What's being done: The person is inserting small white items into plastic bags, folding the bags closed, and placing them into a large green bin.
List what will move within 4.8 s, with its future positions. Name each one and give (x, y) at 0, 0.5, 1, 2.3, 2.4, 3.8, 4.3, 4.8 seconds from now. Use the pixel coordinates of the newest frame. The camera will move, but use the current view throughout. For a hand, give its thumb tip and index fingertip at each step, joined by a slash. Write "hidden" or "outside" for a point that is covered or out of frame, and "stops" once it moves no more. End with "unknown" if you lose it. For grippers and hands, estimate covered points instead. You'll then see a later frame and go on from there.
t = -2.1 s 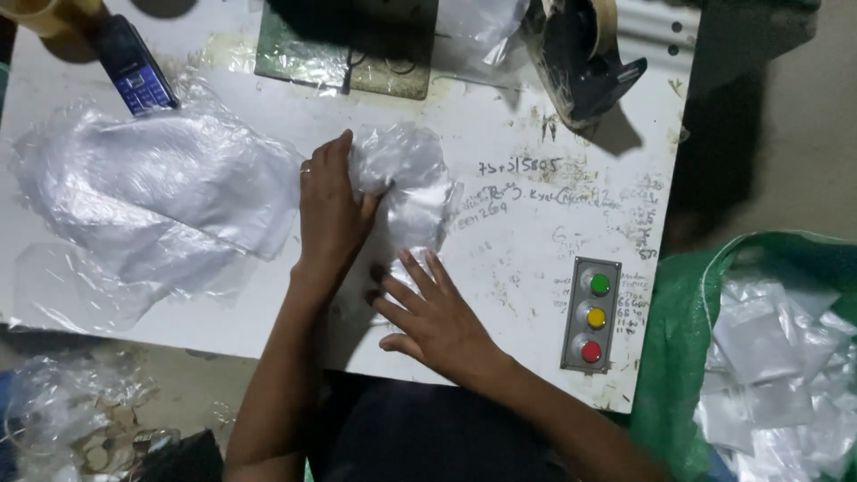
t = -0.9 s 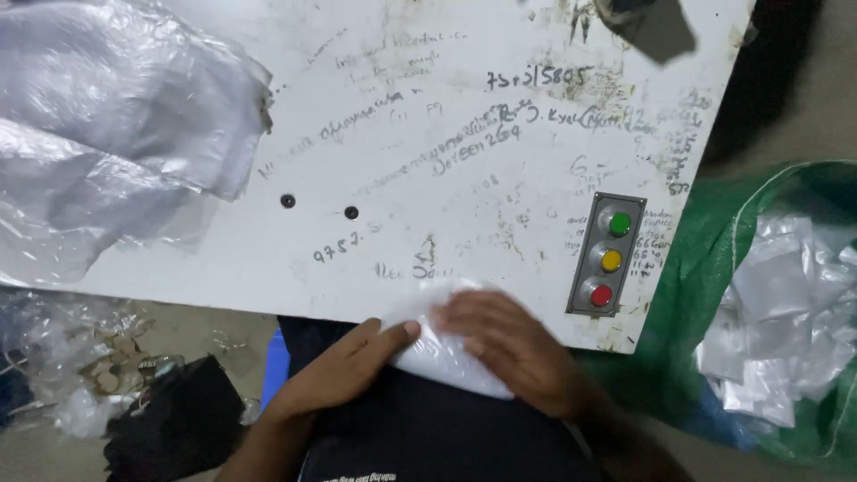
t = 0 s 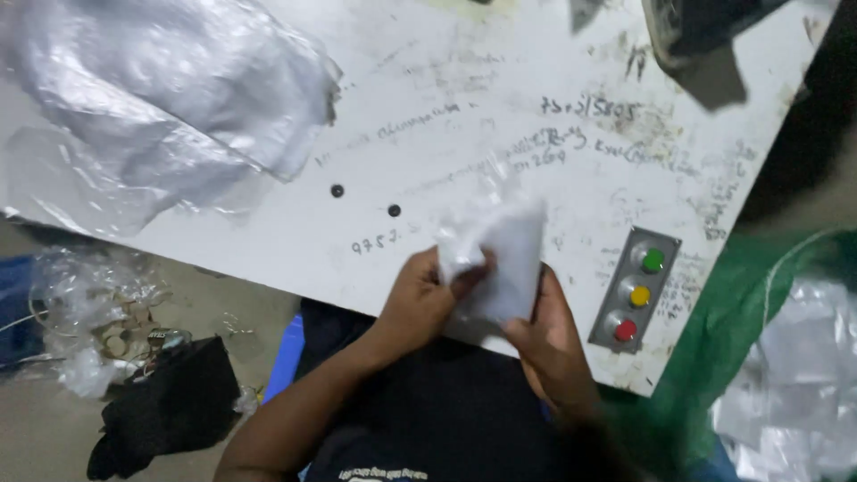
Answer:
stack of small clear plastic bags: (495, 261) (541, 269) (548, 266) (501, 285) (514, 280) (499, 280) (517, 245) (510, 269)
clear plastic wrapper bag: hidden (262, 97) (295, 121) (387, 220) (427, 228) (479, 263) (503, 220) (502, 256)
left hand: (484, 269)/(486, 275) (292, 120)/(271, 115) (338, 154)/(324, 161) (327, 205)/(320, 203) (403, 251)/(401, 247) (527, 301)/(525, 296) (545, 303)/(544, 283) (549, 337)/(565, 324)
right hand: (509, 320)/(509, 253) (528, 276)/(544, 245) (536, 269)/(552, 240) (505, 308)/(512, 261) (519, 289)/(523, 261) (525, 299)/(520, 249) (519, 307)/(517, 274) (530, 357)/(524, 296)

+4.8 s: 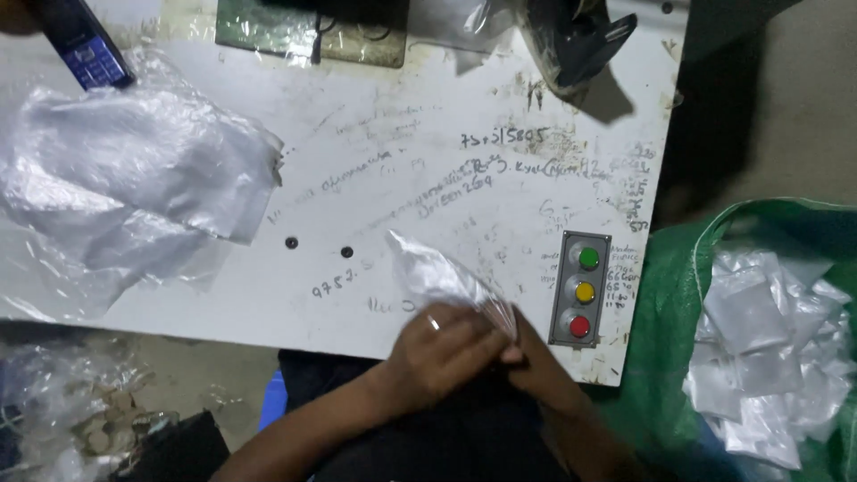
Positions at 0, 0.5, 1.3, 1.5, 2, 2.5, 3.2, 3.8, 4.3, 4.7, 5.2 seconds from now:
stack of small clear plastic bags: (455, 292) (454, 256) (446, 272) (458, 318) (450, 309) (432, 322) (405, 248) (437, 255) (510, 297) hidden hidden
clear plastic wrapper bag: (446, 281) (454, 252) (447, 263) (458, 314) (450, 305) (432, 322) (405, 248) (437, 255) (510, 297) hidden hidden
left hand: (493, 346)/(504, 332) (462, 282)/(466, 235) (438, 251)/(434, 231) (449, 301)/(449, 290) (438, 290)/(439, 280) (427, 292)/(417, 277) (411, 288)/(408, 288) (475, 289)/(468, 295) (501, 274)/(484, 267) (333, 146)/(340, 149) outside
right hand: (490, 369)/(477, 314) (492, 253)/(492, 251) (444, 324)/(444, 281) (469, 310)/(491, 251) (466, 313)/(480, 266) (449, 295)/(452, 288) outside/(598, 15) (568, 209)/(560, 238) (512, 302)/(517, 283) (719, 324)/(726, 314) outside

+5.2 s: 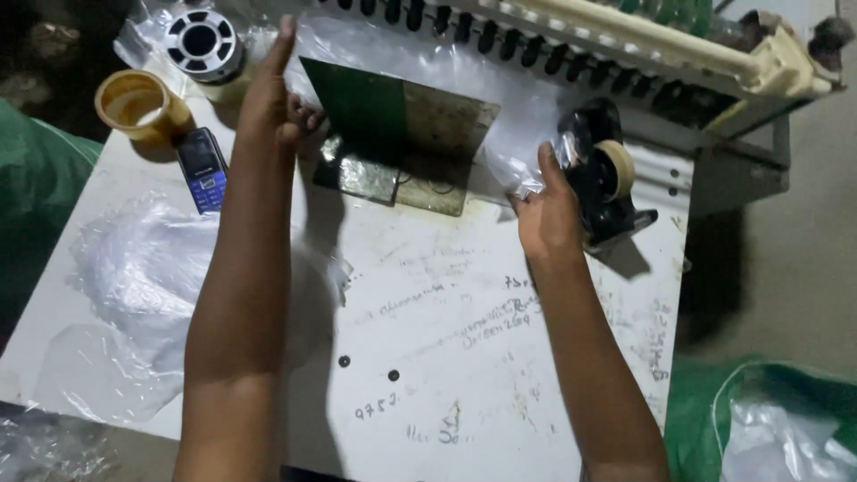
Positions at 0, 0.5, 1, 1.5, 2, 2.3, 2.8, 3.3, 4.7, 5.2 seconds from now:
stack of small clear plastic bags: (520, 134) (543, 226) (655, 385) outside outside (543, 430) (543, 460) (550, 458) (519, 480) (510, 460)
stack of small clear plastic bags: (315, 60) (216, 50) (458, 340) (448, 335) stops
clear plastic wrapper bag: hidden hidden hidden hidden hidden hidden hidden (294, 297) (403, 394) (481, 431)
left hand: (288, 25)/(288, 48) (242, 46)/(202, 50) (463, 314)/(419, 262) outside outside (497, 475)/(468, 405) (455, 418)/(458, 416) (308, 311)/(297, 319) (443, 436)/(417, 444) (461, 413)/(465, 412)
right hand: (545, 147)/(537, 139) (546, 262)/(595, 258) (633, 378)/(670, 365) outside/(520, 471) outside/(495, 480) (546, 465)/(564, 450) (524, 461)/(515, 450) (527, 456)/(538, 423) outside/(502, 423) outside/(511, 446)

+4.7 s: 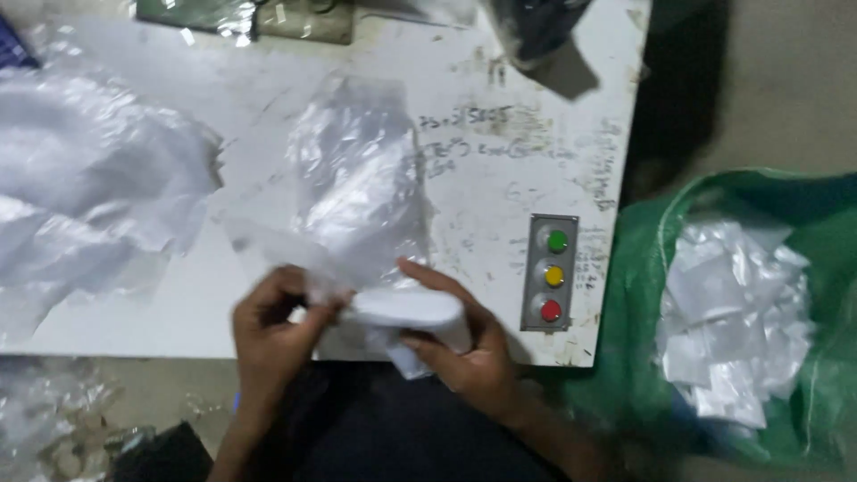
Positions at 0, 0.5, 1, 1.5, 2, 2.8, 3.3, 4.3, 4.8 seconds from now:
stack of small clear plastic bags: (408, 319) (393, 302) (456, 291) (467, 296) (471, 277) (457, 335) (473, 329) (467, 239) (463, 243)
clear plastic wrapper bag: (288, 257) (380, 282) (441, 260) (452, 279) (477, 271) (457, 335) (473, 329) (467, 239) (463, 243)
left hand: (347, 295)/(316, 307) (369, 269)/(375, 268) (454, 275)/(446, 269) (557, 362)/(547, 345) (467, 304)/(476, 260) (449, 287)/(443, 279) (446, 282)/(437, 282) (460, 277)/(460, 284) (465, 284)/(466, 293)
right hand: (399, 338)/(409, 270) (438, 339)/(415, 289) (501, 299)/(484, 252) (501, 345)/(494, 323) (505, 278)/(501, 279) (474, 306)/(472, 280) (468, 294)/(471, 274) (562, 40)/(572, 75) (564, 31)/(581, 76)

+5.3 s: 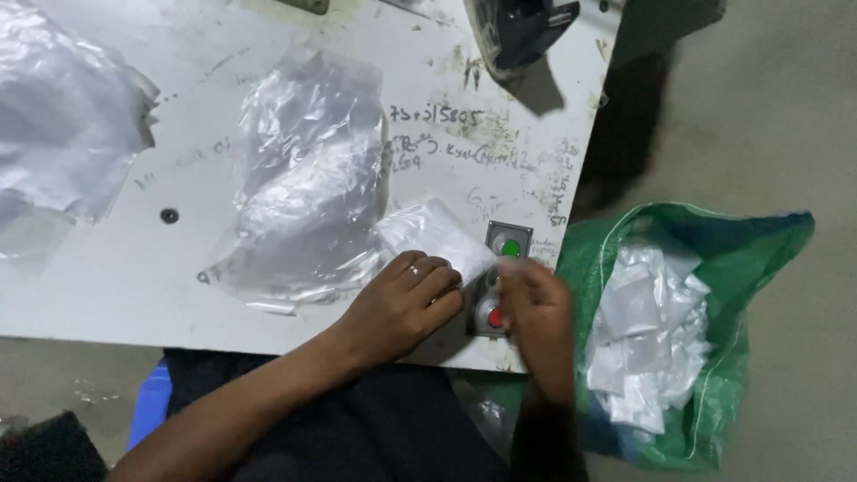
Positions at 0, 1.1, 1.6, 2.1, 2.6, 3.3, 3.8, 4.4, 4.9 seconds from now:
stack of small clear plastic bags: (435, 241) (491, 321) (496, 343) (642, 328) hidden hidden hidden hidden hidden
stack of small clear plastic bags: (308, 181) (308, 181) (308, 181) (312, 179) (332, 178) (371, 362) (357, 365) (363, 268) (447, 266)
clear plastic wrapper bag: (435, 241) (491, 321) (496, 343) (642, 328) hidden hidden hidden hidden hidden
left hand: (468, 294)/(459, 293) (469, 338)/(474, 314) (467, 362)/(472, 347) (267, 211)/(239, 199) (320, 191)/(221, 140) (304, 387)/(336, 369) (331, 407)/(327, 323) (350, 291)/(355, 295) (212, 360)/(224, 364)
right hand: (509, 267)/(493, 276) (474, 341)/(482, 320) (475, 363)/(486, 330) (622, 336)/(664, 340) (363, 190)/(395, 170) (410, 375)/(397, 345) (380, 369)/(353, 364) (373, 324)/(395, 262) (429, 280)/(440, 241)

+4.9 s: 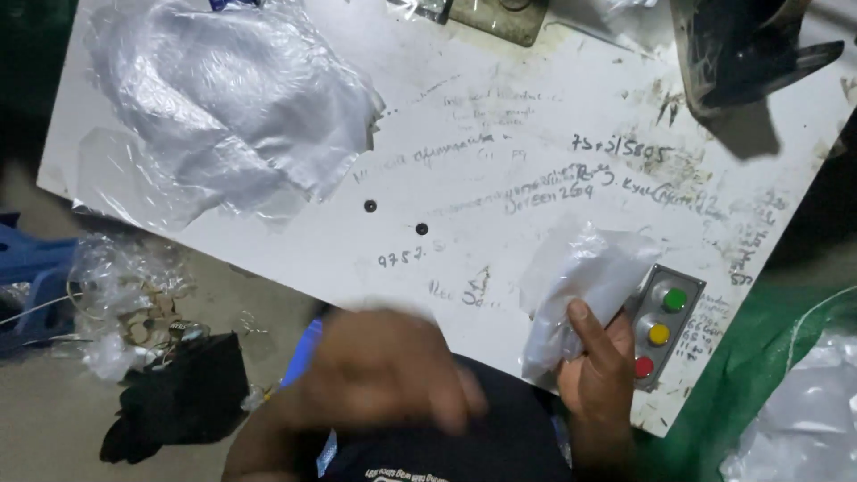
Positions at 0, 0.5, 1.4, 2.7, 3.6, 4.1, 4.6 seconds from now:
stack of small clear plastic bags: (585, 295) (584, 307) (553, 319) (508, 284) (531, 309) (505, 344) (508, 312)
clear plastic wrapper bag: hidden (327, 110) (336, 132) (491, 274) (526, 303) (502, 339) (508, 304)
left hand: (420, 330)/(422, 335) (322, 138)/(316, 146) (367, 194)/(358, 194) (552, 354)/(534, 340) (510, 265)/(536, 233) (489, 303)/(500, 287) (488, 276)/(500, 266)
right hand: (578, 305)/(590, 268) (574, 317)/(594, 279) (535, 338)/(555, 290) (508, 337)/(513, 339) (532, 292)/(570, 257) (528, 320)/(533, 293) (515, 321)/(542, 273)

